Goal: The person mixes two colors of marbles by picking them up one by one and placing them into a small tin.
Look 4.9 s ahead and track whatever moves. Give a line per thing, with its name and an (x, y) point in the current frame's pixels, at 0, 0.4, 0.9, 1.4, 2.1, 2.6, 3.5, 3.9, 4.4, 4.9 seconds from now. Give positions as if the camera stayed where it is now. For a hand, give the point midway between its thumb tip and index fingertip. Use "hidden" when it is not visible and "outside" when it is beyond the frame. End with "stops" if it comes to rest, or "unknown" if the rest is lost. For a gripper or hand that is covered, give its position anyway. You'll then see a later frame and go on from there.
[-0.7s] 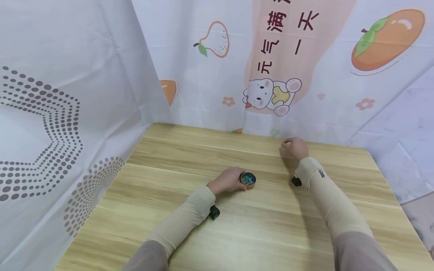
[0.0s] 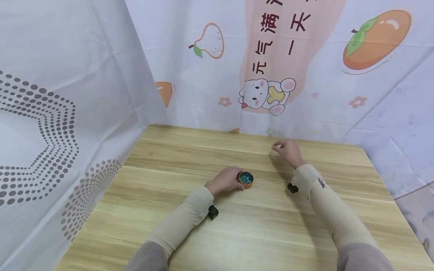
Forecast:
small green glass marble: (273, 147) (270, 152) (262, 155) (256, 160) (249, 169) (247, 174) hidden hidden hidden hidden
right hand: (273, 147) (269, 151) (261, 156) (254, 162) (247, 171) (245, 176) (248, 173) (253, 165) (258, 160) (264, 155)

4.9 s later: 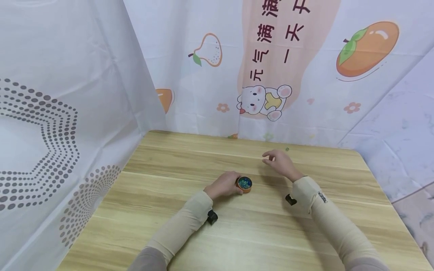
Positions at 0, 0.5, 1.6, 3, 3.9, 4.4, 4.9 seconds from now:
right hand: (262, 159) (271, 154) (283, 152) (287, 148) (287, 150) stops

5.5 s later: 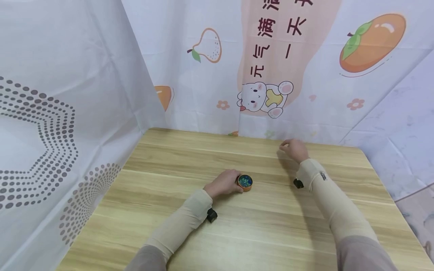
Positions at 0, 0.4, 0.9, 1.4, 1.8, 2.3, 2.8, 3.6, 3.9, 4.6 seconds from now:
small green glass marble: (281, 145) (278, 147) (272, 150) (265, 156) (260, 161) (254, 168) (249, 177) hidden hidden hidden
right hand: (281, 148) (277, 148) (271, 151) (265, 157) (259, 162) (252, 170) (248, 179) (243, 183) (246, 180) (250, 176)

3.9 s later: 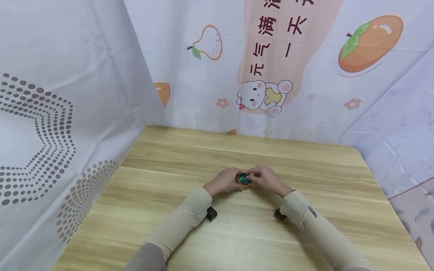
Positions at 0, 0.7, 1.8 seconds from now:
right hand: (245, 178) (249, 174) (255, 173)

